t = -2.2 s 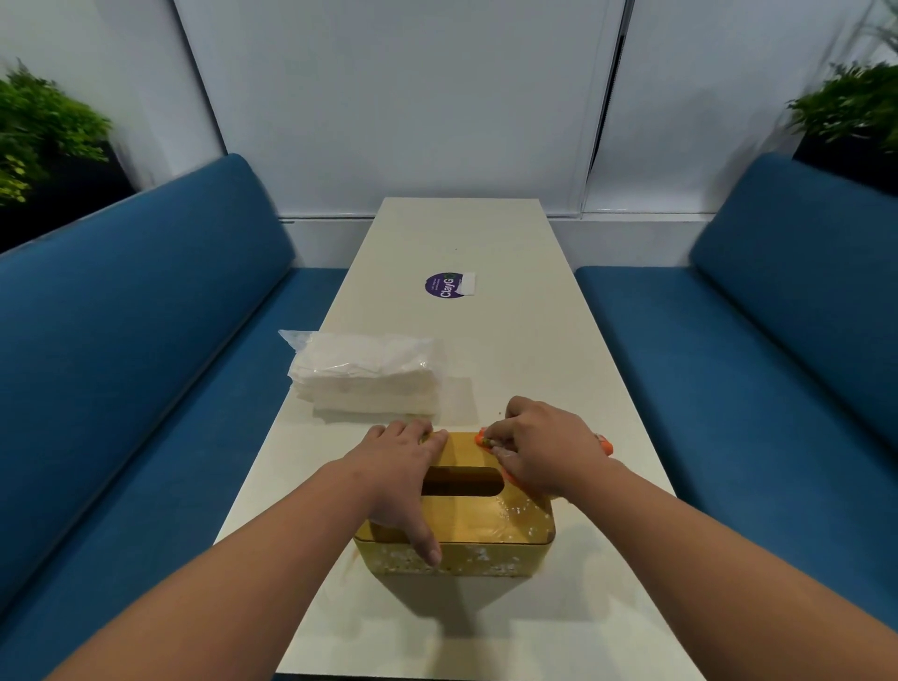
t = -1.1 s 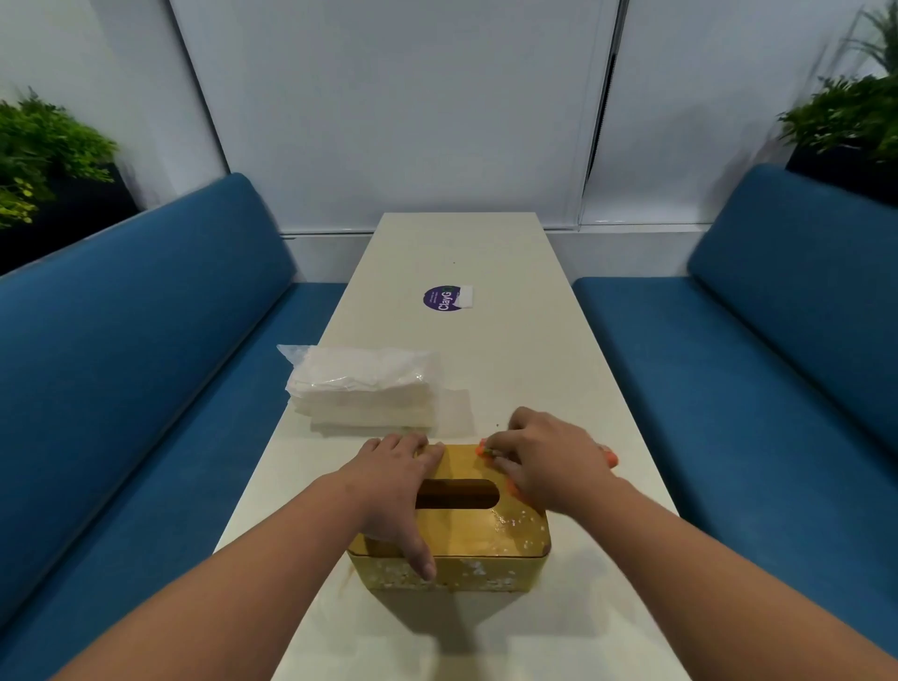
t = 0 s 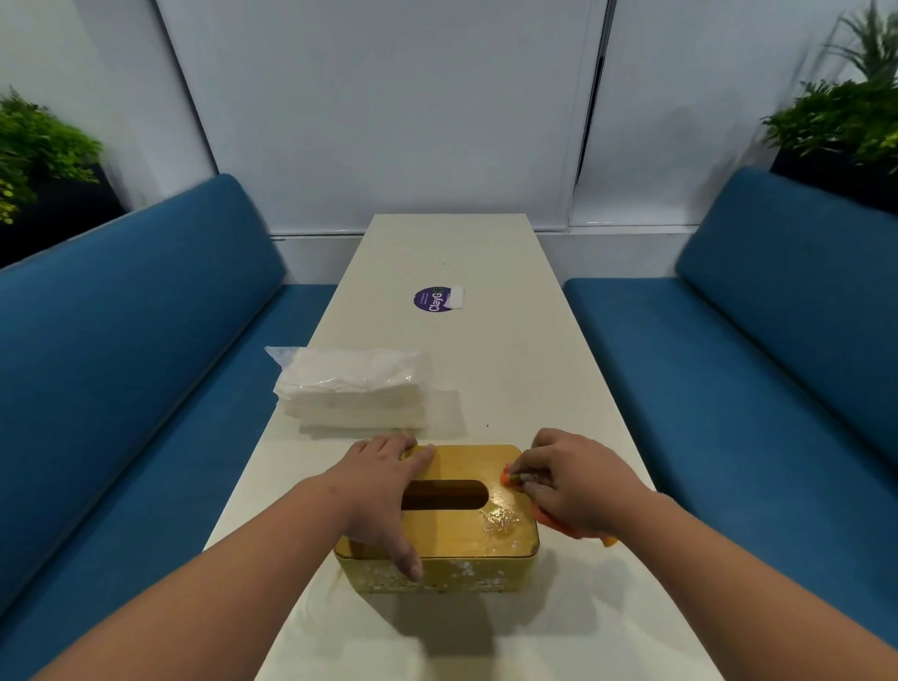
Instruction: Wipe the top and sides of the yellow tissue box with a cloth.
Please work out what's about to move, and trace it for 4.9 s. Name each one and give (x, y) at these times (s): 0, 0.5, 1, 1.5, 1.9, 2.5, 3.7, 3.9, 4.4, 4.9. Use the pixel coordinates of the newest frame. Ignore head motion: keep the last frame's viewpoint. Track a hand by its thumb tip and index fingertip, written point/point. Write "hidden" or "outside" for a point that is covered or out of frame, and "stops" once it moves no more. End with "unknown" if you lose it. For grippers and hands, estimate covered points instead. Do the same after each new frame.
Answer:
orange cloth: (553, 517) (548, 497) (542, 515) (563, 549) (563, 605) (619, 565) (563, 581) (564, 583) (552, 568) (598, 521)
right hand: (515, 470)/(501, 462) (509, 451)/(498, 442) (500, 468)/(485, 459) (520, 495)/(503, 482) (521, 549)/(500, 525) (488, 560)/(474, 536) (507, 517)/(493, 503) (508, 525)/(493, 511) (498, 510)/(484, 500) (475, 512)/(466, 503)

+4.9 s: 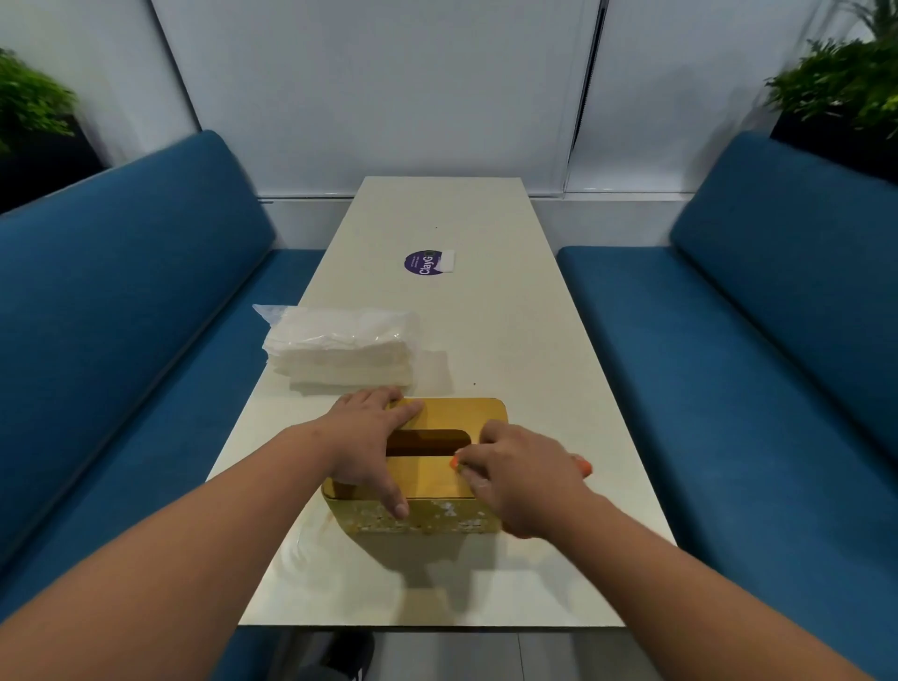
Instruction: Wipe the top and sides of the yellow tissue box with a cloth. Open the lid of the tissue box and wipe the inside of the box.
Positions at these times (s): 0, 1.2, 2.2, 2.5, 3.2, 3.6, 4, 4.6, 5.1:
orange cloth: (575, 466) (514, 529) (471, 453) (465, 453) (472, 462) (471, 463) (474, 400) (279, 447) (297, 498)
left hand: (408, 511)/(424, 395) (411, 510)/(427, 395) (409, 514)/(426, 395) (409, 511)/(427, 392) (408, 512)/(426, 394) (409, 510)/(427, 392) (440, 437)/(422, 369) (301, 384)/(295, 381) (325, 436)/(315, 434)
right hand: (458, 457)/(450, 450) (477, 463)/(466, 451) (439, 401)/(440, 401) (436, 400)/(437, 401) (447, 405)/(448, 407) (445, 401)/(447, 403) (451, 329)/(452, 334) (377, 459)/(392, 423) (389, 499)/(392, 454)

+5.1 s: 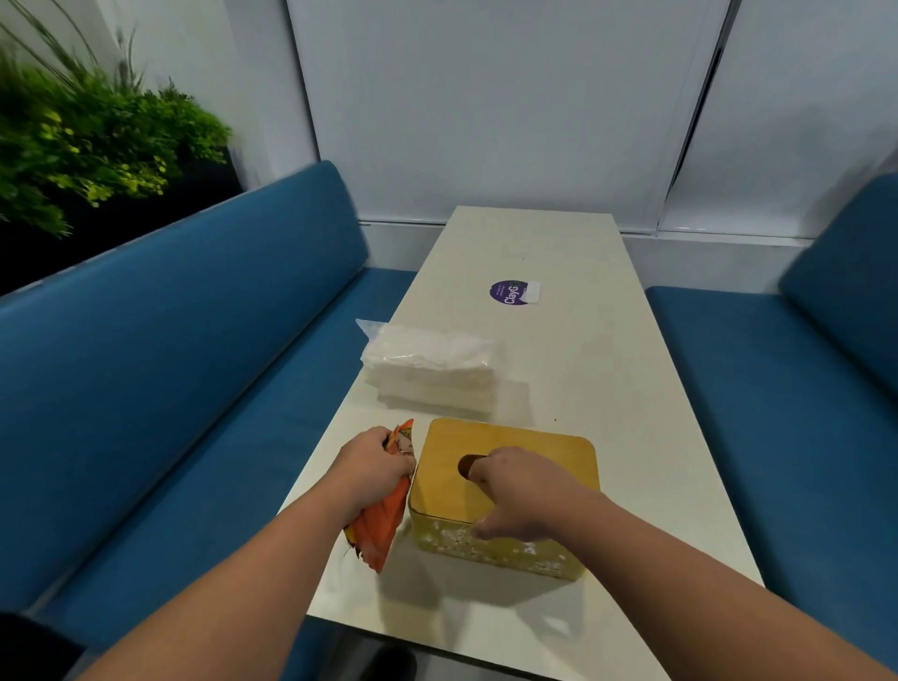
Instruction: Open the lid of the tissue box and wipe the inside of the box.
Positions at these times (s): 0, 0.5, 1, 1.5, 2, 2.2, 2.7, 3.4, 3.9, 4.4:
orange cloth: (382, 508) (377, 508) (382, 507) (384, 512) (375, 494) (371, 510) (355, 504) (383, 465) (370, 449) (490, 413)
wooden slotted tissue box lid: (507, 473) (529, 447) (695, 535) (689, 595) stops
yellow tissue box: (500, 529) (500, 529) (500, 529) (500, 529) (500, 529) (500, 529) (514, 522) (522, 467) (524, 454) (522, 455)
left hand: (412, 453)/(403, 450) (417, 447)/(400, 449) (427, 450)/(405, 444) (430, 453)/(408, 447) (421, 431)/(405, 439) (417, 446)/(401, 449) (402, 442)/(387, 443) (422, 405)/(410, 412) (430, 380)/(442, 388) (504, 409)/(495, 404)
right hand: (470, 526)/(475, 481) (469, 468)/(488, 428) (637, 487)/(671, 506) (616, 538)/(654, 554) (546, 469)/(544, 467) (487, 519)/(482, 507) (502, 512)/(508, 525) (498, 463)/(501, 417) (511, 507)/(513, 413) (510, 505)/(513, 417)

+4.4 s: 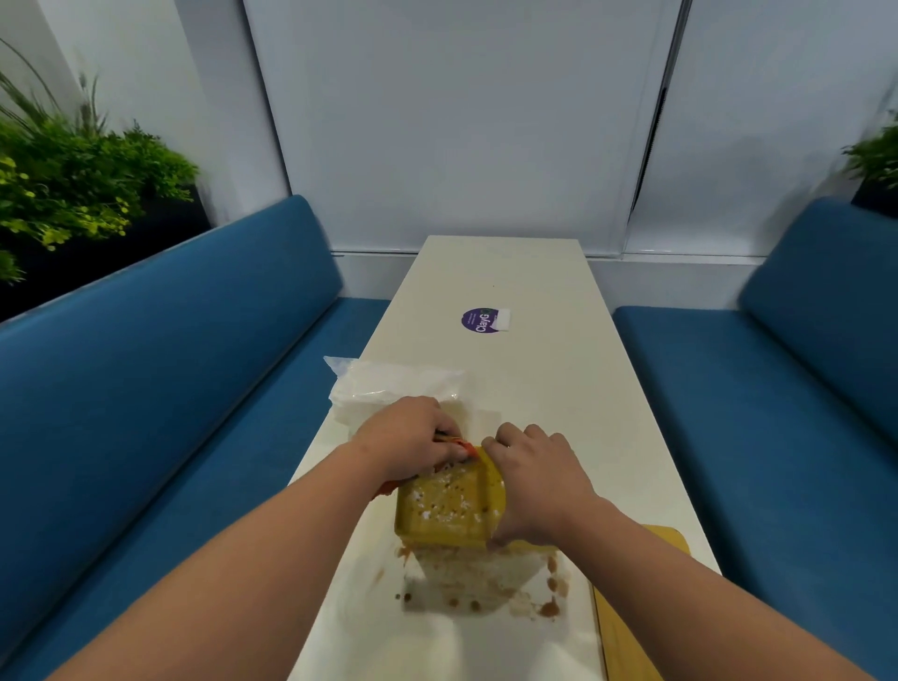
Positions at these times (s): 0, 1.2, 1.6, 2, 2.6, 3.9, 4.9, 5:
orange cloth: (457, 449) (459, 449) (440, 441) (433, 436) (414, 459) (443, 513) (443, 459) (440, 488)
left hand: (471, 446)/(463, 440) (473, 446)/(463, 445) (454, 434)/(442, 435) (434, 426)/(432, 425) (412, 462)/(416, 453) (453, 530)/(451, 518) (436, 475)/(447, 464) (432, 503)/(445, 491)

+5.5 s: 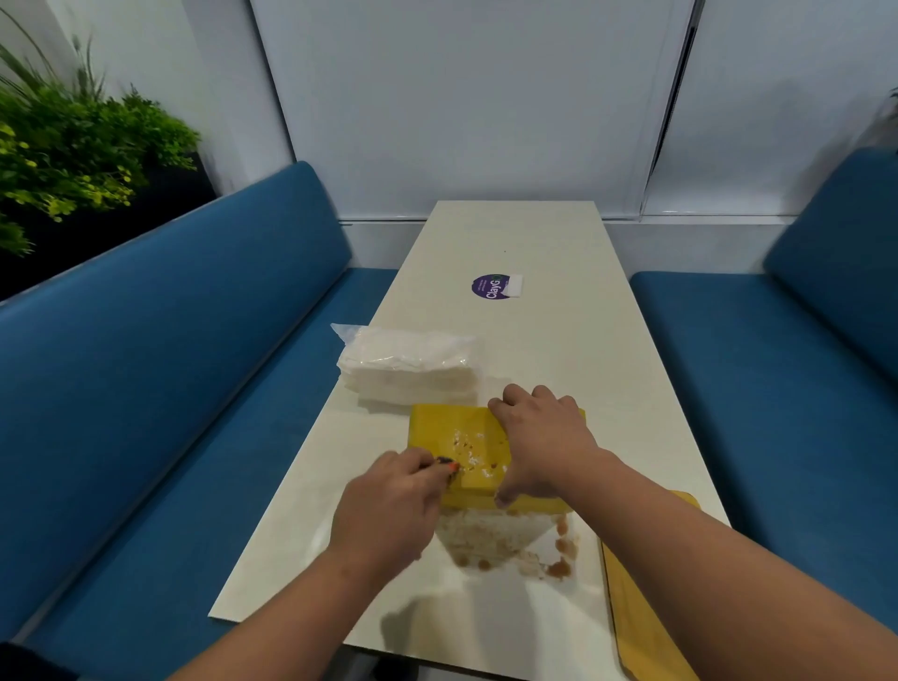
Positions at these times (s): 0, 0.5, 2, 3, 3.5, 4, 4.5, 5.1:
orange cloth: (448, 465) (439, 437) (455, 457) (490, 476) (469, 410) (466, 435) (444, 420) (425, 417)
left hand: (442, 484)/(452, 475) (432, 442)/(448, 436) (454, 447)/(470, 443) (477, 490)/(492, 491) (450, 424)/(465, 414) (458, 455)/(469, 439) (435, 434)/(440, 420) (413, 434)/(423, 422)

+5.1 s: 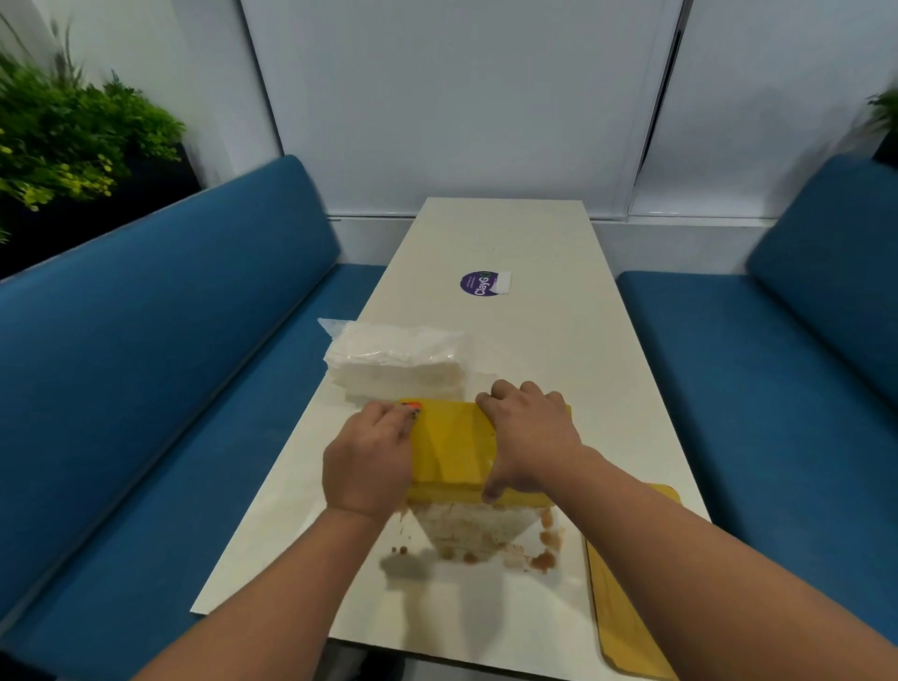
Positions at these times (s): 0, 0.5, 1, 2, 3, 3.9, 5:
orange cloth: (413, 407) (443, 403) (472, 407) (534, 417) (522, 431) (491, 427) (517, 473)
left hand: (400, 425)/(411, 413) (435, 426)/(447, 413) (429, 393)/(441, 380) (530, 411)/(540, 405) (517, 426)/(527, 425) (486, 425)/(490, 427) (511, 477)/(514, 473)
right hand: (477, 500)/(475, 403) (479, 498)/(479, 404) (500, 498)/(495, 374) (541, 515)/(535, 404) (545, 507)/(537, 397) stops

